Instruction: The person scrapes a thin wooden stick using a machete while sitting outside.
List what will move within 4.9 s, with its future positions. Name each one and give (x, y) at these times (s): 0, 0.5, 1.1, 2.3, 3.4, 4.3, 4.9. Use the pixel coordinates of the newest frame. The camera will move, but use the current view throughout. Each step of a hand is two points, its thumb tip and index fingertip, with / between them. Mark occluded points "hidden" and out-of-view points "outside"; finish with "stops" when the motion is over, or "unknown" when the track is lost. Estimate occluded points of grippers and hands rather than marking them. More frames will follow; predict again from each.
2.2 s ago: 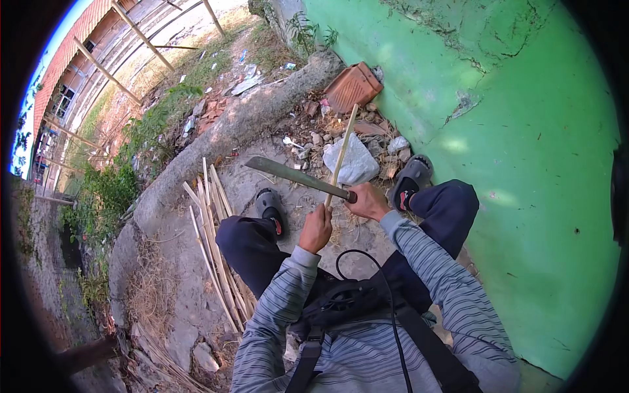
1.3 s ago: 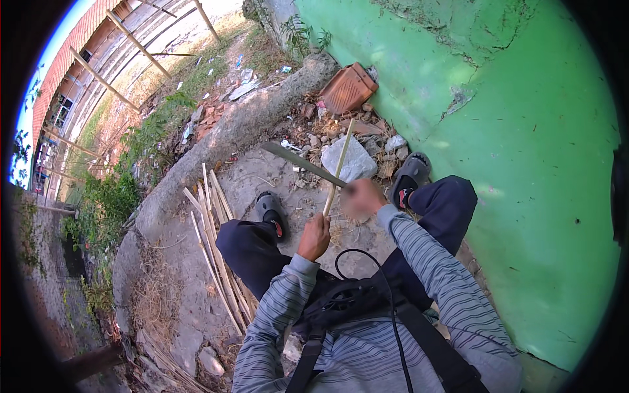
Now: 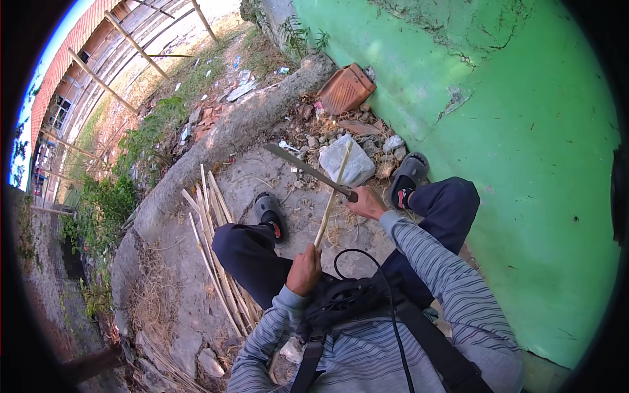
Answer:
machete: (313, 172) (294, 199) (299, 190) (310, 179) (296, 200) (304, 185) (305, 179)
thin wooden stick: (326, 215) (325, 184) (329, 180) (327, 206) (318, 225) (317, 217) (324, 206)
left hand: (322, 253)/(315, 253) (322, 214)/(322, 223) (335, 226)/(324, 225) (331, 239)/(321, 239) (325, 258)/(312, 258) (326, 252)/(315, 253) (335, 231)/(322, 234)
right hand: (348, 201)/(355, 200) (339, 222)/(344, 219) (339, 217)/(345, 214) (345, 207)/(349, 204) (339, 217)/(341, 213) stops

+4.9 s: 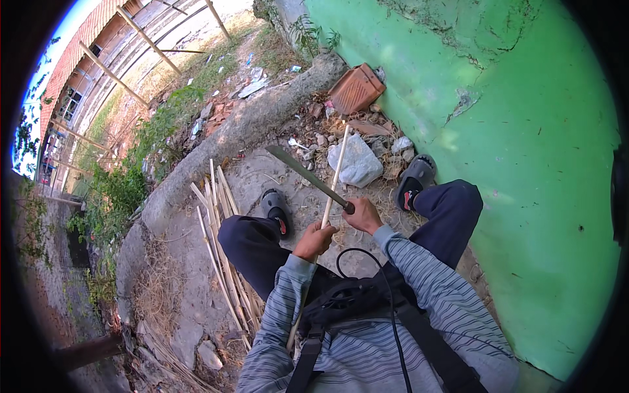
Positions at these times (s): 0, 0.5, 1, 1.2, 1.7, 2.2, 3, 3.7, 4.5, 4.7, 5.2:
machete: (311, 177) (319, 171) (332, 145) (341, 147) (335, 142) (306, 192) (309, 204) (326, 218) (323, 235) (322, 230) (335, 218)
thin wooden stick: (328, 204) (329, 211) (330, 227) (330, 225) (338, 209) (339, 190) (337, 201) (346, 221) (352, 234) stops
left hand: (338, 229)/(325, 232) (339, 237)/(324, 239) (328, 255)/(318, 271) (326, 253)/(320, 270) (333, 241)/(333, 250) (329, 219)/(334, 230) (334, 227)/(329, 233) (338, 248)/(335, 249) (341, 260)/(340, 260) stops
right hand: (344, 211)/(349, 209) (348, 206)/(353, 203) (355, 185)/(361, 184) (350, 185)/(352, 186) (349, 191)/(351, 191) (344, 223)/(347, 218) (348, 230)/(350, 228) (355, 245)/(358, 244) (354, 258)/(358, 258) (351, 255)/(355, 256) (355, 249)/(358, 250)

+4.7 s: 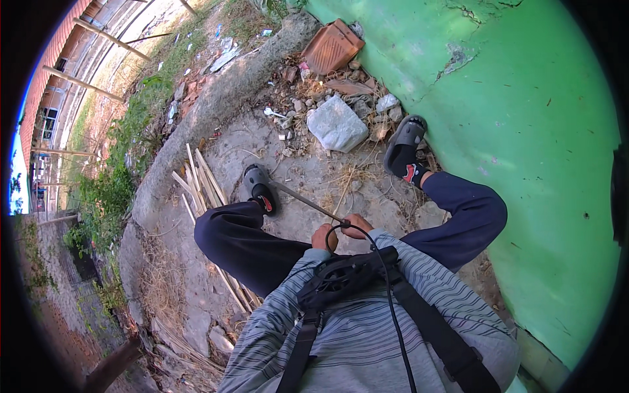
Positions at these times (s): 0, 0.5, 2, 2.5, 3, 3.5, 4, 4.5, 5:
machete: (310, 203) (322, 190) (316, 181) (335, 162) (307, 185) (314, 175) (328, 165) (339, 154) (302, 199)
thin wooden stick: (340, 201) (342, 202) (330, 213) (324, 226) (312, 227) (310, 237) (311, 235) (318, 198) (324, 188)
left hand: (332, 232)/(330, 232) (334, 233)/(330, 231) (318, 246)/(312, 249) (308, 263)/(300, 266) (302, 261)/(295, 264) (301, 270)/(292, 271) (301, 272)/(294, 274) (312, 224)/(305, 229) (322, 216)/(315, 217)
right hand: (343, 228)/(347, 227) (346, 221)/(350, 221) (346, 209)/(352, 209) (359, 195)/(362, 194) (345, 209)/(347, 206) (349, 201)/(354, 199) (352, 195)/(356, 195) (351, 196)/(356, 199) (335, 224)/(340, 219)

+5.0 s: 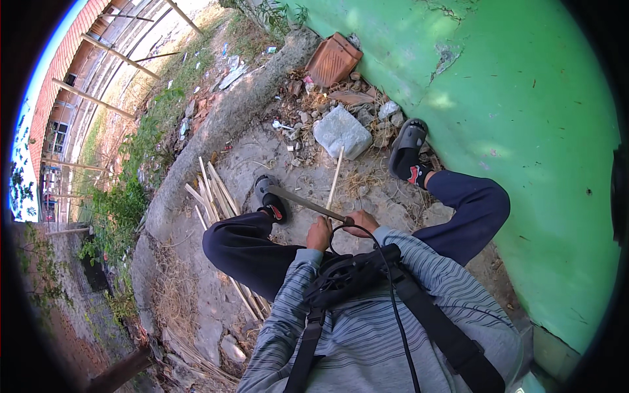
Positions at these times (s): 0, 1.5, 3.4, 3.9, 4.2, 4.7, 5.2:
thin wooden stick: (331, 194) (326, 206) (325, 197) (328, 198) (331, 198) (325, 218) (326, 212)
left hand: (330, 220)/(323, 222) (324, 225)/(327, 229) (325, 224)/(325, 232) (325, 222)/(324, 229) (327, 221)/(325, 230) (329, 243)/(318, 244) (323, 243)/(317, 246)

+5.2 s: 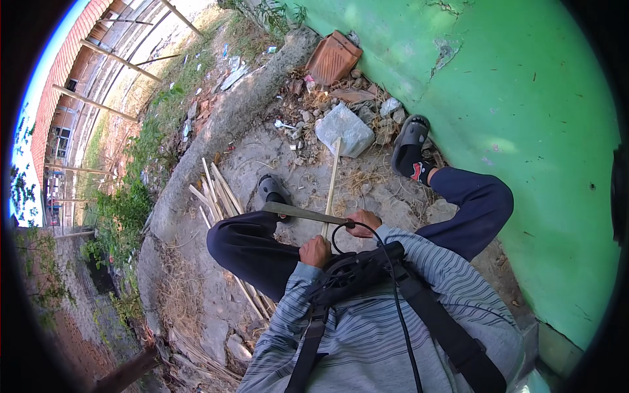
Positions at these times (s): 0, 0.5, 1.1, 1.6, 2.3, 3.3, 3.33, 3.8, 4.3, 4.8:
machete: (308, 214) (313, 200) (309, 207) (305, 213) (309, 205) (307, 211) (308, 207) (315, 191) (316, 190) (309, 211)
thin wooden stick: (328, 210) (325, 217) (324, 219) (325, 208) (322, 218) (322, 223) (323, 221) (324, 215) (323, 213) (324, 205)
right hand: (348, 227)/(351, 224) (348, 221)/(353, 217) (349, 223)/(352, 218) (346, 227)/(347, 224) (346, 224)/(349, 222) (345, 224)/(349, 221) (346, 222)/(350, 218) (350, 212)/(355, 211) (350, 214)/(355, 211) (351, 220)/(355, 217)

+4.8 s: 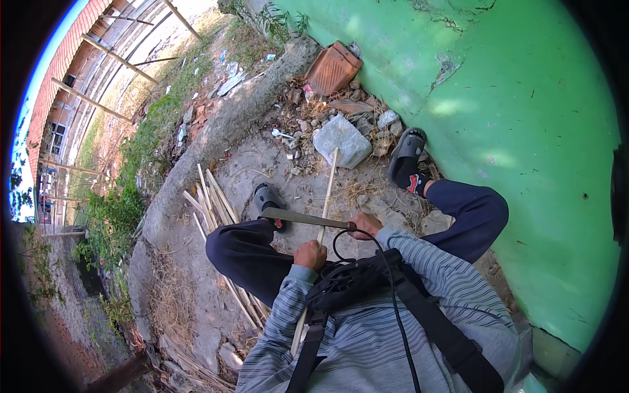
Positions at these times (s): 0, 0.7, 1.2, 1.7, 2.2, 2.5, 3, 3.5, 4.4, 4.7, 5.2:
machete: (309, 219) (315, 191) (319, 182) (310, 211) (307, 210) (308, 202) (311, 204) (311, 196) (308, 214) stops
right hand: (350, 229)/(354, 226) (349, 213)/(353, 213) (350, 204)/(355, 203) (345, 229)/(349, 224) (342, 227)/(345, 224) (344, 222)/(346, 221) (346, 221)/(351, 218) (346, 217)/(350, 216) (347, 225)/(352, 223) stops

